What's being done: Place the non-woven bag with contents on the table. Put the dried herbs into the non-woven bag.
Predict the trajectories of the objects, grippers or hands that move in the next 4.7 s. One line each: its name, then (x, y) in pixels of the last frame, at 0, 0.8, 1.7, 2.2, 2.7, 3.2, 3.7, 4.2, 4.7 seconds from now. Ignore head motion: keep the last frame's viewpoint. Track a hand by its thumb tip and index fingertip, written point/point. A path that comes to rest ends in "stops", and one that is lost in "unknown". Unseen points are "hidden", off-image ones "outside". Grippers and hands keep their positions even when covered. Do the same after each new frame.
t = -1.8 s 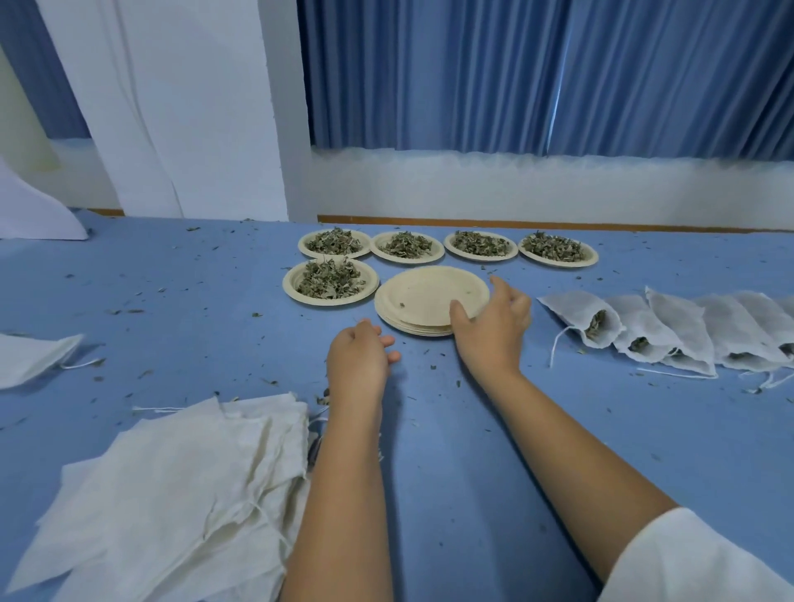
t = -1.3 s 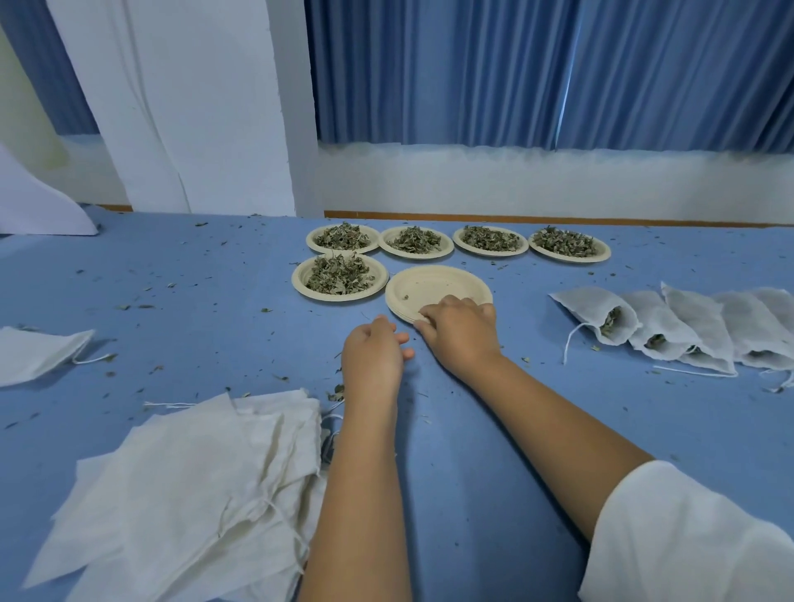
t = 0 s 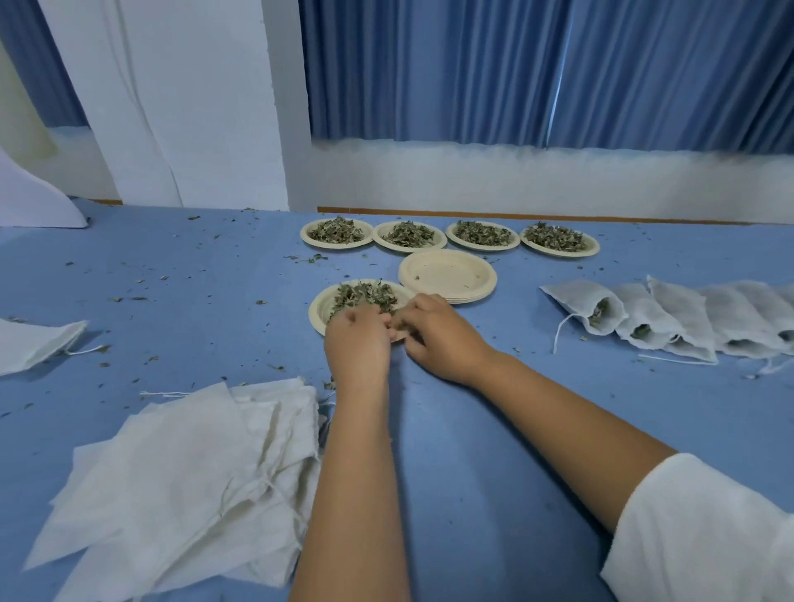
paper plate of dried herbs: (362, 307) (477, 375) (500, 415) stops
white non-woven drawstring bag: hidden hidden (273, 401) (274, 354) (339, 262) (428, 301) (407, 311) (432, 315) (430, 331)
left hand: (362, 312)/(384, 312) (398, 362)/(410, 355) unknown
right hand: (410, 335)/(398, 328) (534, 346)/(511, 363) (297, 404)/(325, 398) (309, 328)/(306, 341) (395, 277)/(391, 276) (441, 294)/(445, 301) (425, 313)/(421, 316) (430, 323)/(431, 324) (447, 333)/(448, 338)

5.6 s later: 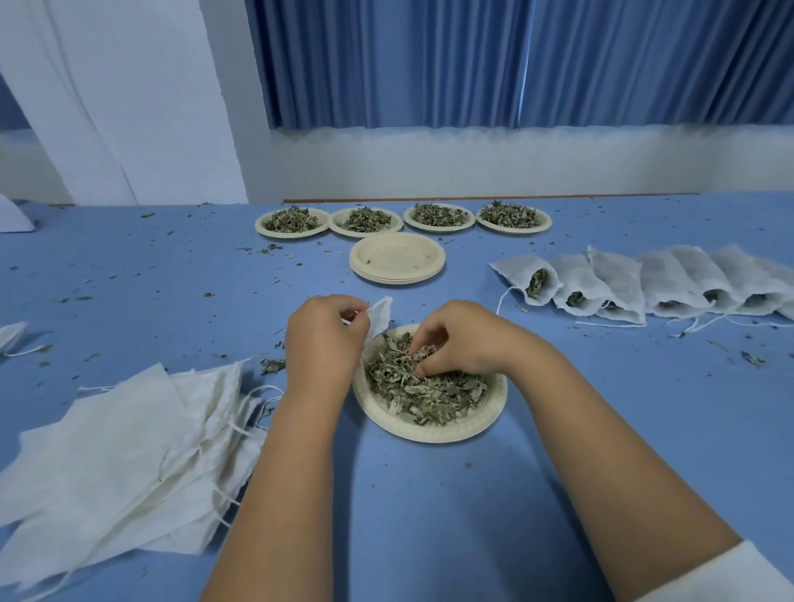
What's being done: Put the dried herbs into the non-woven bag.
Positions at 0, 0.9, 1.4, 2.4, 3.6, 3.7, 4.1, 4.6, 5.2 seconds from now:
white non-woven drawstring bag: (376, 318) (385, 319) (387, 335) (336, 297) (315, 326) (384, 325) (385, 329) (330, 322) (392, 335)
clump of dried herbs: (419, 357) (417, 278) (406, 293) (415, 331) (420, 315) (406, 315) (396, 322) hidden hidden
left hand: (355, 310)/(368, 307) (373, 307)/(383, 308) (379, 309)/(395, 310) (391, 308)/(403, 311) (392, 304)/(404, 306) (376, 302)/(385, 301) (374, 312)/(386, 310) (399, 317)/(409, 319) (386, 305)/(395, 307)
right hand: (410, 372)/(407, 357) (415, 261)/(420, 250) (406, 275)/(417, 264) (404, 338)/(397, 330) (398, 324)/(422, 312) (393, 312)/(402, 309) (394, 316)/(395, 318) (406, 330)/(423, 323) (395, 321)/(399, 317)

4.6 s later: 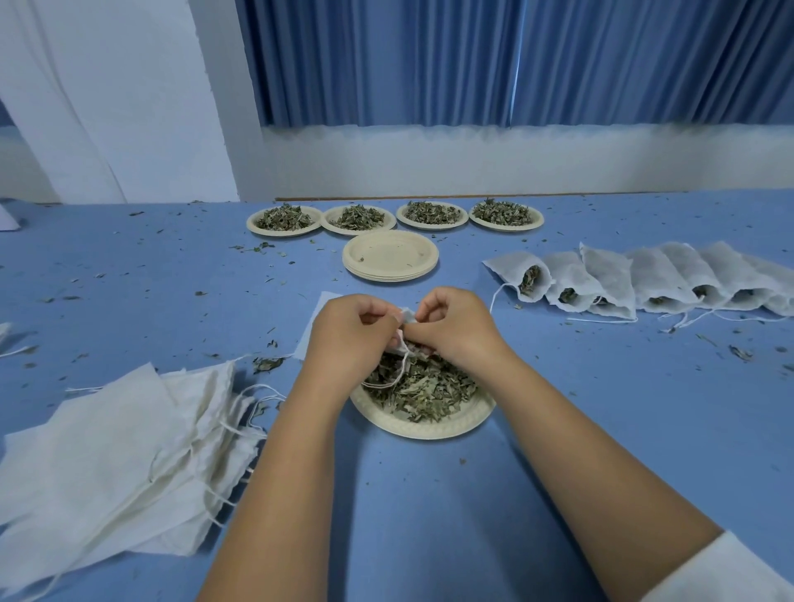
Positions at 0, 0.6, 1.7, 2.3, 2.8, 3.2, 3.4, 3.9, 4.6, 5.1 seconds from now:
white non-woven drawstring bag: (323, 320) (385, 333) (390, 334) (360, 329) (357, 329) (353, 328) (354, 329) (374, 330) (391, 346) (388, 344)
clump of dried herbs: hidden hidden hidden hidden (396, 364) (403, 360) (409, 351) (435, 304) (416, 317) (414, 321)
left hand: (392, 315)/(402, 316) (379, 302)/(388, 304) (380, 306)/(389, 310) (350, 297)/(359, 298) (351, 295)/(359, 297) (346, 293)/(353, 295) (346, 293)/(353, 295) (363, 299)/(376, 301) (388, 313)/(400, 316) (388, 313)/(404, 312)
right hand: (399, 328)/(416, 320) (388, 318)/(392, 315) (396, 315)/(400, 328) (400, 358)/(399, 333) (375, 381)/(377, 365) (390, 379)/(385, 358) (395, 365)/(392, 348) (418, 306)/(426, 294) (396, 330)/(397, 310) (400, 330)/(398, 324)

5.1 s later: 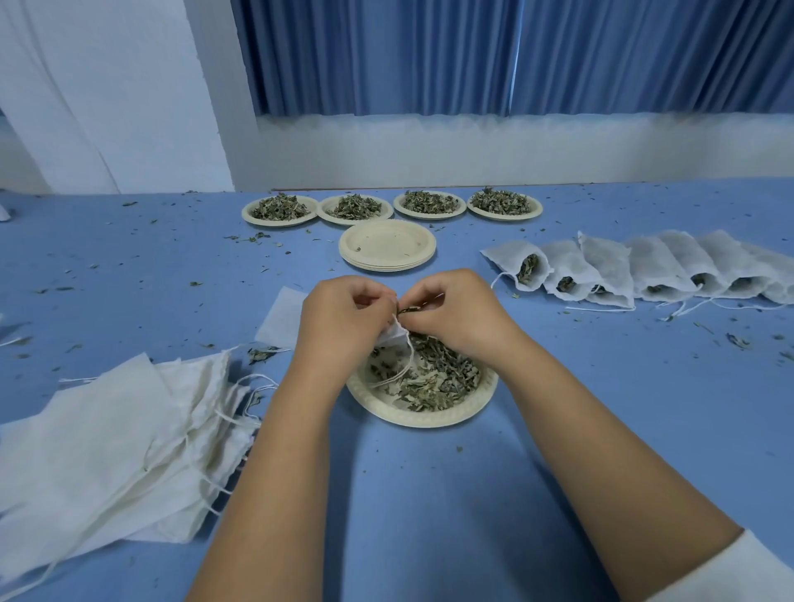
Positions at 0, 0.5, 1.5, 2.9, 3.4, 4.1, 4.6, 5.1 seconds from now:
white non-woven drawstring bag: (385, 333) (386, 326) (380, 326) (393, 339) (392, 322) (349, 312) (351, 319) (365, 321)
clump of dried herbs: (411, 309) (404, 296) (397, 294) hidden (402, 304) hidden hidden hidden
left hand: (384, 302)/(400, 300) (383, 287)/(391, 288) (371, 280)/(380, 282) (405, 293)/(414, 296) (385, 284)/(394, 284) (339, 262)/(347, 261) (345, 270)/(352, 273) (358, 278)/(366, 283)
right hand: (397, 319)/(394, 312) (390, 302)/(401, 286) (415, 287)/(416, 276) (403, 311)/(408, 313) (393, 303)/(395, 300) (395, 284)/(382, 299) (382, 359)/(387, 361) (407, 384)/(395, 340)

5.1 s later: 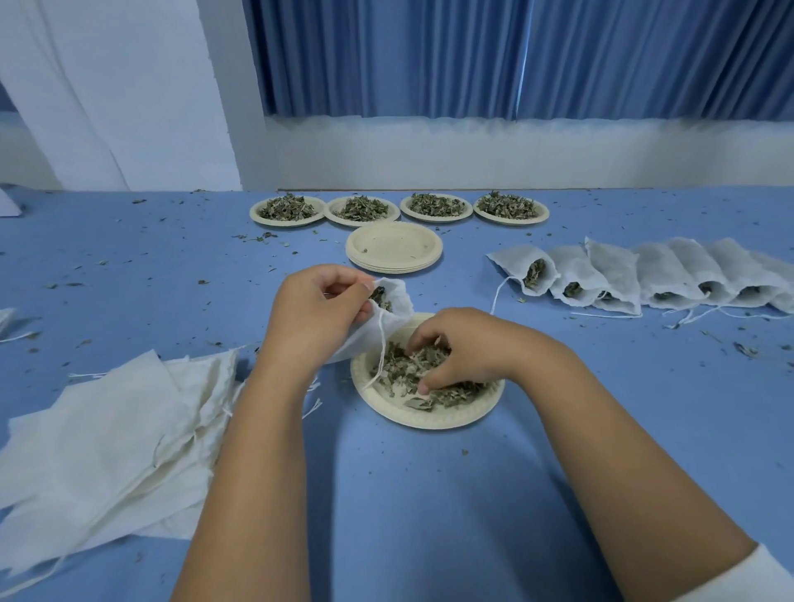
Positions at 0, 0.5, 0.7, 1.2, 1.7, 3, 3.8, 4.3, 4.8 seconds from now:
white non-woven drawstring bag: (373, 323) (368, 319) (378, 320) (392, 318) (405, 341) (402, 342) (394, 325) (392, 323) (404, 332)
clump of dried herbs: (424, 361) (439, 304) (447, 276) (438, 314) (432, 317) hidden hidden hidden hidden
left hand: (367, 280)/(375, 285) (355, 277)/(367, 275) (367, 279)/(377, 280) (388, 285)/(397, 288) (414, 306)/(424, 308) (413, 300)/(424, 304) (387, 285)/(396, 288) (379, 283)/(388, 285) (407, 296)/(415, 299)
right hand: (413, 386)/(401, 343) (419, 314)/(420, 301) (428, 279)/(428, 261) (420, 318)/(418, 318) (419, 332)/(430, 316) (406, 319)/(409, 318) (428, 310)/(431, 302) (420, 309)/(425, 305) (401, 324)/(412, 326)

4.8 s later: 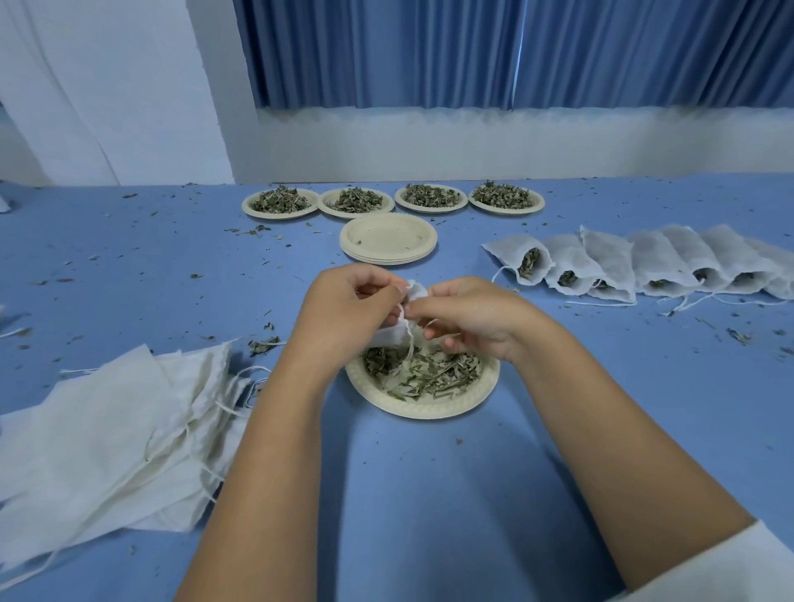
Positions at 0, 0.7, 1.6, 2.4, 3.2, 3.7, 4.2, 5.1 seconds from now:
white non-woven drawstring bag: (397, 323) (386, 312) (358, 296) (355, 298) (394, 317) (398, 320) (393, 319) (390, 313)
clump of dried herbs: hidden hidden (425, 359) (410, 305) (416, 316) (414, 298) (409, 297) (395, 294)
left hand: (400, 286)/(408, 289) (378, 269)/(387, 270) (338, 254)/(348, 252) (333, 256)/(344, 255) (390, 283)/(401, 286) (395, 291)/(408, 292) (388, 286)/(402, 285) (380, 281)/(392, 284)
right hand: (395, 314)/(406, 317) (397, 288)/(402, 297) (403, 370)/(399, 318) (407, 325)/(411, 297) (410, 329)/(411, 316) (419, 301)/(414, 282) (403, 300)/(409, 294) (392, 296)/(385, 295)

